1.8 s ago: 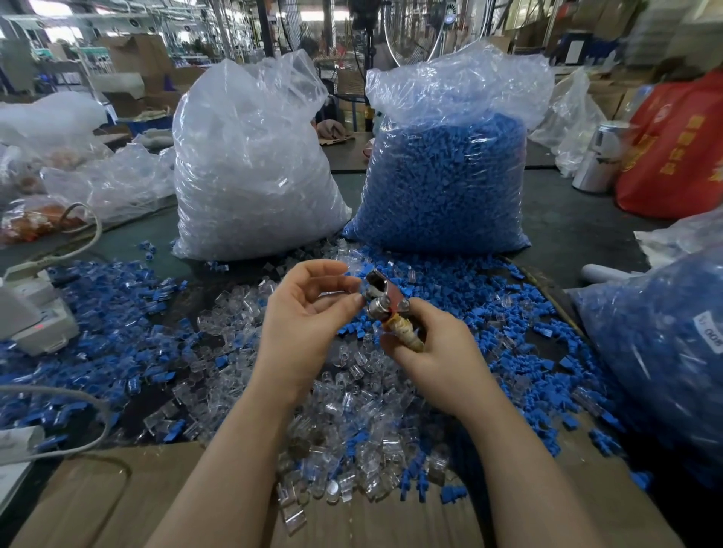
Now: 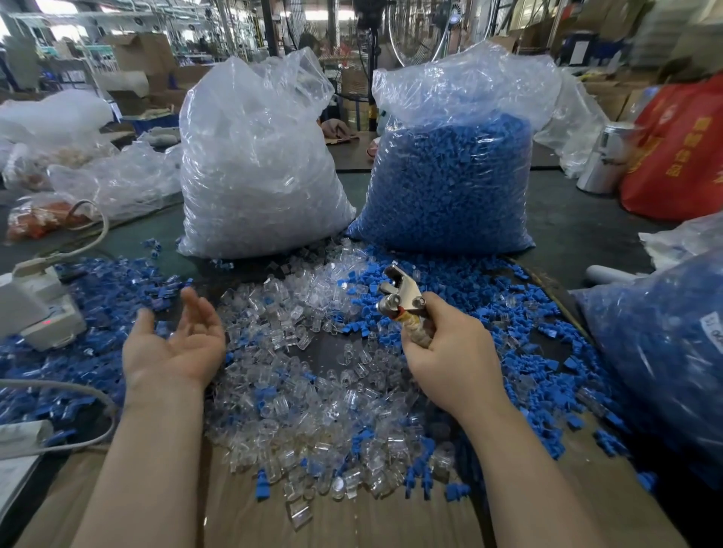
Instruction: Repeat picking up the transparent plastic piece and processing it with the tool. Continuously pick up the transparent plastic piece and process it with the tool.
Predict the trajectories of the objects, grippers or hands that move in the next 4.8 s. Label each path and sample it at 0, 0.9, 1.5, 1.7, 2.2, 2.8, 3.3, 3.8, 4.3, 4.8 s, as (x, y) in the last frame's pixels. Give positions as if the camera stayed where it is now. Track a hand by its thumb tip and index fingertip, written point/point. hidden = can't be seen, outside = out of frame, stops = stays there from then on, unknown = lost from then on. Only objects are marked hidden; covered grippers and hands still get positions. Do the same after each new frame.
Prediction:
left hand: (155, 299)/(188, 289) (342, 329)/(355, 308) (342, 337)/(368, 327) (331, 336)/(360, 331) (358, 362)/(364, 340) (363, 367)/(369, 352) (371, 328)/(375, 326) (363, 373)/(372, 366) (369, 380)/(376, 375) (359, 333)/(366, 321)
right hand: (405, 332)/(415, 338) (406, 329)/(410, 325) (403, 329)/(410, 327) (405, 330)/(411, 330) (404, 330)/(409, 332) (400, 330)/(408, 331) (390, 332)/(397, 328) (393, 322)/(408, 326) (392, 322)/(406, 323) (394, 315)/(404, 320)

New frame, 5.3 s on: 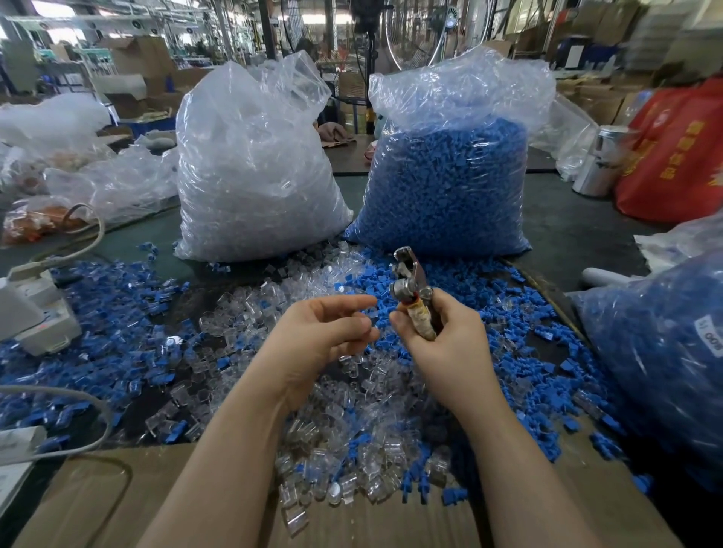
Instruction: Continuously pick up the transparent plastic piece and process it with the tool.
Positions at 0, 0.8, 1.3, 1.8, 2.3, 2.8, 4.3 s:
metal cutting pliers: (412, 289) (412, 287) (413, 286) (423, 278) (425, 277) (417, 281) (391, 312)
small transparent plastic piece: (371, 324) (373, 324) (379, 320) (386, 307) (386, 295) (385, 297) (366, 295)
left hand: (369, 326)/(376, 305) (371, 325)/(372, 303) (391, 339)/(393, 303) (382, 314)/(384, 295) (385, 305)/(389, 291) (387, 305)/(387, 292) (364, 304)/(366, 270)
right hand: (391, 314)/(396, 315) (390, 311)/(398, 316) (391, 313)/(397, 314) (393, 304)/(399, 310) (396, 302)/(403, 306) (394, 307)/(399, 309) (395, 344)/(388, 340)

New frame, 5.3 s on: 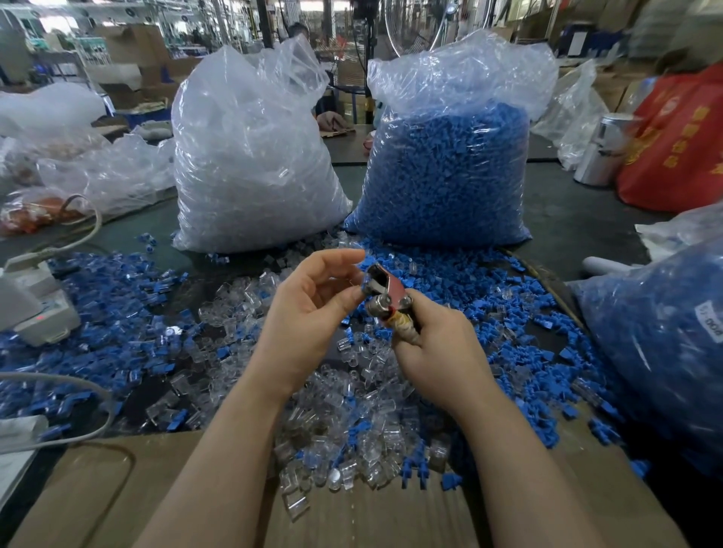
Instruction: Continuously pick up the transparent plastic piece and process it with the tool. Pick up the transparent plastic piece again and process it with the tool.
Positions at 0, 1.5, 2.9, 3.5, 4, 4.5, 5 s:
metal cutting pliers: (391, 301) (398, 296) (401, 295) (400, 297) (430, 300) (390, 320) (419, 299)
left hand: (363, 291)/(369, 257) (334, 335)/(352, 320) (301, 328)/(322, 297) (294, 315)/(315, 301) (345, 318)/(350, 299) (370, 356)/(363, 355) (375, 343)/(378, 346)
right hand: (400, 334)/(391, 324) (399, 327)/(403, 325) (399, 323)/(404, 325) (401, 326)/(403, 324) (436, 326)/(445, 323) (401, 341)/(408, 338) (427, 321)/(438, 329)

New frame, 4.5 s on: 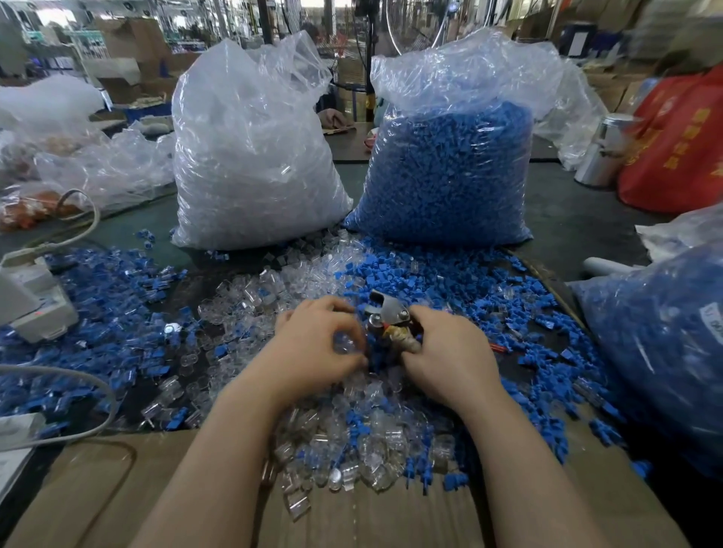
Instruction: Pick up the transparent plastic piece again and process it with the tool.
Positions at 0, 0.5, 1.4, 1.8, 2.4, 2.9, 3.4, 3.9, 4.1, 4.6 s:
metal cutting pliers: (392, 320) (422, 298) (405, 307) (404, 297) (413, 284) (421, 279) (417, 283) (416, 282) (419, 280) (420, 278)
small transparent plastic piece: hidden hidden hidden hidden hidden hidden hidden (377, 366) (371, 338) (365, 318)
left hand: (372, 355)/(365, 355) (378, 342)/(380, 345) (392, 351)/(394, 340) (380, 317)/(384, 312) (387, 320)/(381, 307) (367, 377)/(372, 371) (377, 381)/(379, 377) (374, 345)/(372, 349) (368, 318)/(371, 327) (360, 297)/(352, 290)
right hand: (403, 341)/(410, 338) (430, 321)/(441, 329) (408, 330)/(417, 332) (404, 323)/(406, 319) (390, 310)/(396, 298) (401, 300)/(407, 305) (398, 302)/(408, 308) (398, 302)/(408, 309) (398, 300)/(408, 307) (398, 297)/(406, 301)

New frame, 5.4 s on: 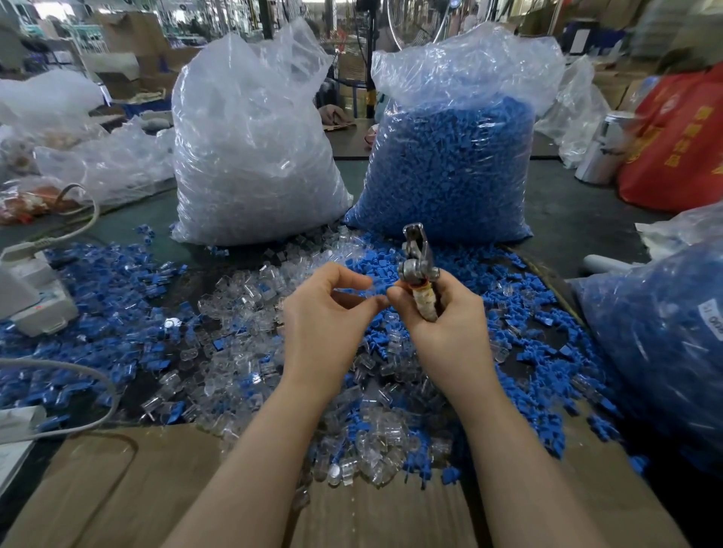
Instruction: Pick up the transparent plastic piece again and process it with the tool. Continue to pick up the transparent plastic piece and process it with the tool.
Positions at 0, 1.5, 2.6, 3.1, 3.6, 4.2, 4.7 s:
metal cutting pliers: (419, 268) (414, 271) (400, 300) (399, 299) (403, 296) (417, 287) (415, 290)
small transparent plastic piece: (381, 295) (384, 290) (374, 281) (377, 283) (353, 270) hidden hidden
left hand: (386, 298)/(371, 288) (388, 301)/(380, 294) (371, 291)/(365, 277) (375, 290)/(370, 279) (351, 281)/(345, 261) (173, 322)/(155, 316) (382, 340)/(395, 335)
right hand: (386, 288)/(394, 287) (392, 290)/(398, 300) (387, 324)/(387, 315) (406, 328)/(398, 326) (406, 325)/(406, 319) (410, 315)/(415, 313) (412, 316)/(420, 318)

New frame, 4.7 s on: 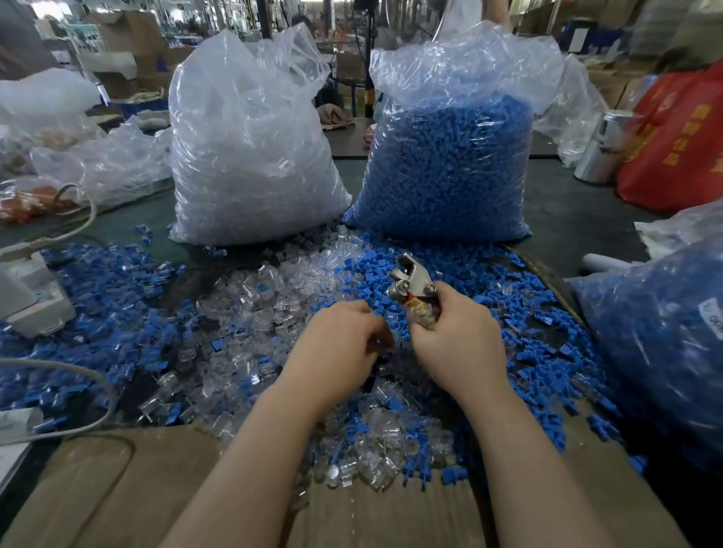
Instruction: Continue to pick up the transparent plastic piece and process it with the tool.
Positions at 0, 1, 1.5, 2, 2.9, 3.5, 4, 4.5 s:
metal cutting pliers: (415, 289) (403, 287) (407, 281) (416, 276) (405, 281) (415, 270) (410, 274) (407, 294)
small transparent plastic piece: hidden hidden hidden (370, 311) (376, 299) (381, 294) (382, 295) (369, 278)
left hand: (381, 339)/(394, 334) (386, 309)/(387, 323) (369, 352)/(377, 350) (367, 304)/(374, 305) (374, 293)/(379, 305) (380, 306)/(384, 291) (385, 302)/(385, 291) (367, 289)/(369, 273)
right hand: (412, 315)/(420, 316) (382, 312)/(389, 299) (390, 302)/(398, 296) (394, 300)/(399, 290) (385, 310)/(391, 297) (389, 301)/(397, 289) (389, 302)/(392, 291) (395, 318)/(393, 307)

